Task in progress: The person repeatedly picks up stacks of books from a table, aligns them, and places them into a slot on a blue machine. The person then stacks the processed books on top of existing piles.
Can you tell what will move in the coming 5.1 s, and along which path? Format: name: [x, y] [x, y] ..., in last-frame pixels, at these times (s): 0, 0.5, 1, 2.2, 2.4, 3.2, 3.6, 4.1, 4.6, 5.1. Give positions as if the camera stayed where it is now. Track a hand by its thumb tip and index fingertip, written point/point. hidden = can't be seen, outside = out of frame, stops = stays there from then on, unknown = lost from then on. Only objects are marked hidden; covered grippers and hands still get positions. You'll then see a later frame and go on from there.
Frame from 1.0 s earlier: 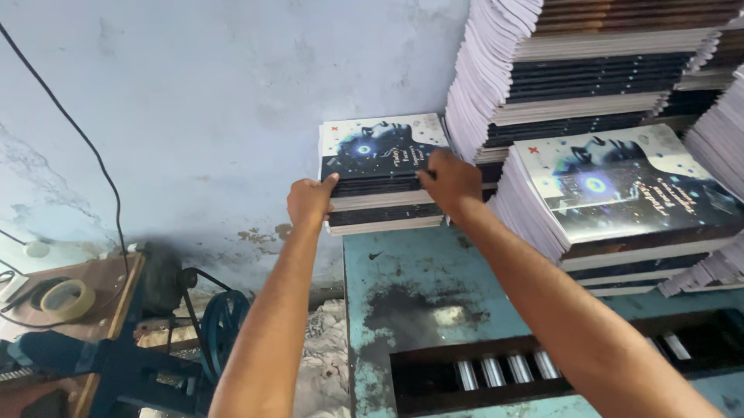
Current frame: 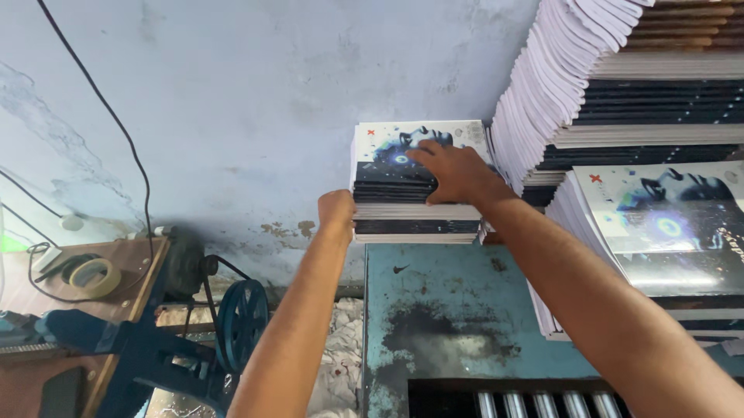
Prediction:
bundle of books with dark blue and white covers: [416, 161] [418, 161] [400, 199] [444, 298] [447, 302] [449, 310] [446, 305] [462, 334] [556, 401] [586, 408]
left hand: [349, 198]/[351, 197] [365, 150]/[360, 165] [355, 220]/[357, 220] [372, 337]/[369, 285] [370, 344]/[373, 293] [399, 336]/[364, 272] [435, 316]/[442, 250] [459, 359]/[453, 330] [558, 413]/[561, 397] [563, 411]/[567, 392]
right hand: [431, 205]/[409, 153] [434, 205]/[424, 149] [445, 191]/[453, 187] [507, 318]/[501, 297] [507, 325]/[500, 296] [504, 326]/[497, 293] [505, 323]/[505, 285] [525, 360]/[515, 332] outside/[584, 385] outside/[631, 374]

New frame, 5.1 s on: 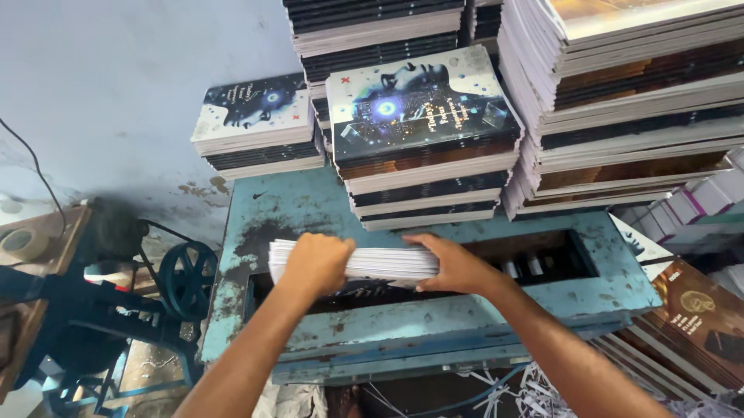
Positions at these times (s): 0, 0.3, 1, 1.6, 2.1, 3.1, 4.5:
bundle of books with dark blue and white covers: [362, 267] [354, 266] [377, 264] [425, 259] [431, 259] [427, 261] [429, 265]
left hand: [338, 270]/[341, 256] [338, 281]/[336, 263] [372, 282]/[362, 257] [415, 274]/[409, 252] [414, 270]/[410, 250] [404, 270]/[404, 253] [408, 276]/[408, 260]
right hand: [422, 291]/[408, 240] [416, 282]/[402, 254] [432, 273]/[429, 247] [492, 266]/[474, 240] [523, 266]/[540, 275] [441, 369]/[444, 363] [442, 311]/[430, 302]

